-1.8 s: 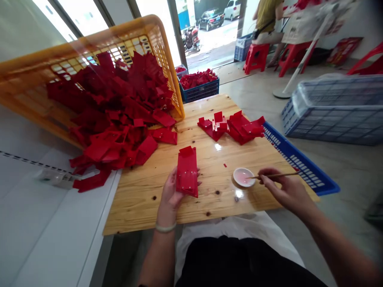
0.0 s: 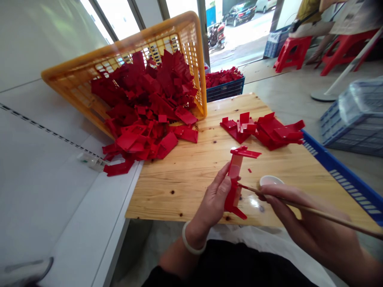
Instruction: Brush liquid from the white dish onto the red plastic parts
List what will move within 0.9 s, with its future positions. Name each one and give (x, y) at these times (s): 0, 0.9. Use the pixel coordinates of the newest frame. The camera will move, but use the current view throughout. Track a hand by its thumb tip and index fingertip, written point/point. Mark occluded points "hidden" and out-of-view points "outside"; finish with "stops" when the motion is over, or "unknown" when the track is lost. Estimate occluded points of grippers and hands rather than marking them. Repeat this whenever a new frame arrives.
thin wooden brush: (310, 210) (315, 188)
left hand: (229, 176)/(231, 163) (216, 170)/(249, 180)
right hand: (269, 199)/(258, 191) (287, 184)/(278, 180)

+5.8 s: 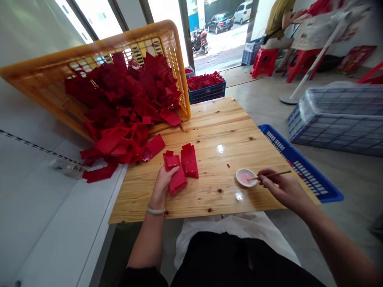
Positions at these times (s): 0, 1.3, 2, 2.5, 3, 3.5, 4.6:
thin wooden brush: (269, 175) hidden (267, 182) (268, 183) (266, 195) (269, 199) (308, 183)
red plastic part: (175, 172) (208, 182) (215, 188) (215, 186) (215, 186) (215, 186) hidden
left hand: (181, 166)/(176, 162) (195, 169)/(223, 178) (200, 173)/(229, 186) (201, 171)/(229, 182) stops

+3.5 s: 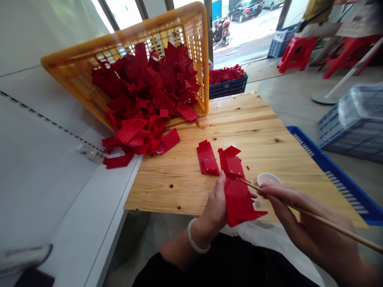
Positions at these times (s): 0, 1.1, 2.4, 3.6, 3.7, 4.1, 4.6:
thin wooden brush: (310, 214) (363, 200) (304, 186) (312, 195) (312, 194) (317, 185) (315, 184)
red plastic part: (238, 188) hidden (253, 143) stops
red plastic part: (208, 158) (208, 158) (212, 162) (235, 181) (235, 181) (234, 183) (238, 183)
right hand: (268, 201)/(261, 189) (326, 193)/(318, 184) (291, 187)/(288, 189) (273, 189)/(265, 186) (273, 188)/(265, 186) (291, 180)/(283, 180) (286, 178)/(277, 180)

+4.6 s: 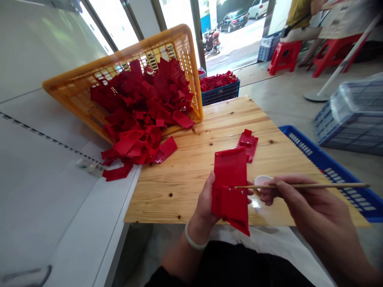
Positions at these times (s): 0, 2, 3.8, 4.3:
thin wooden brush: (302, 186) (309, 186) (297, 188) (309, 193)
red plastic part: (231, 189) (261, 151) stops
red plastic part: (166, 150) (201, 169) (212, 179) (231, 194)
left hand: (214, 169)/(247, 179) (205, 165)/(208, 160) (200, 170)/(224, 173) (214, 180)/(240, 187)
right hand: (275, 182)/(269, 184) (310, 186)/(310, 184) (282, 187)/(281, 181) (279, 187)/(274, 186)

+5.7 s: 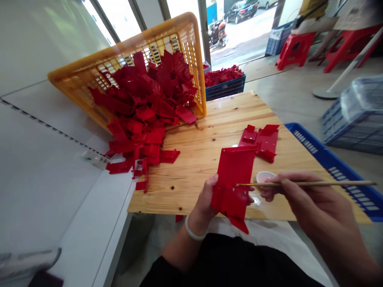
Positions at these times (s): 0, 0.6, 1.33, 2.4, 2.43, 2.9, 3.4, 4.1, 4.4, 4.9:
thin wooden brush: (306, 184) (309, 197) (320, 197) hidden hidden hidden (300, 179) (308, 180) (331, 178) (316, 192)
red plastic part: (233, 187) (233, 183) (237, 184) (279, 144) stops
red plastic part: (169, 156) (169, 156) (169, 156) (169, 156) (169, 156) (195, 168) (202, 168) (220, 171) (227, 174) (232, 178)
left hand: (217, 174)/(244, 180) (223, 177)/(235, 177) (223, 171)/(239, 177) (197, 143)/(195, 135) (190, 145)/(187, 138) (208, 175)/(209, 177) (206, 168)/(193, 155) (208, 163)/(226, 168) (214, 162)/(239, 175) (223, 170)/(230, 162)
right hand: (279, 181)/(272, 179) (274, 191)/(269, 186) (283, 190)/(275, 184) unknown

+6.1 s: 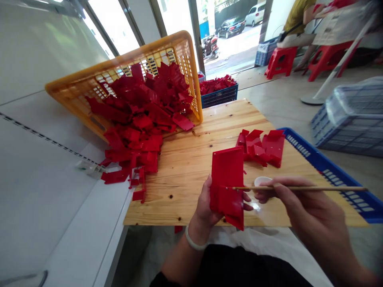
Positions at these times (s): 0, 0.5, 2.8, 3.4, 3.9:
thin wooden brush: (298, 188) (295, 186) hidden (315, 187) (298, 185)
red plastic part: (228, 187) (229, 189) (282, 148) stops
red plastic part: (151, 162) (151, 162) (186, 183) (211, 165) (217, 187)
left hand: (210, 173)/(243, 187) (211, 174)/(244, 189) (178, 187)/(180, 180) (214, 178)/(211, 165) (209, 173)/(232, 183)

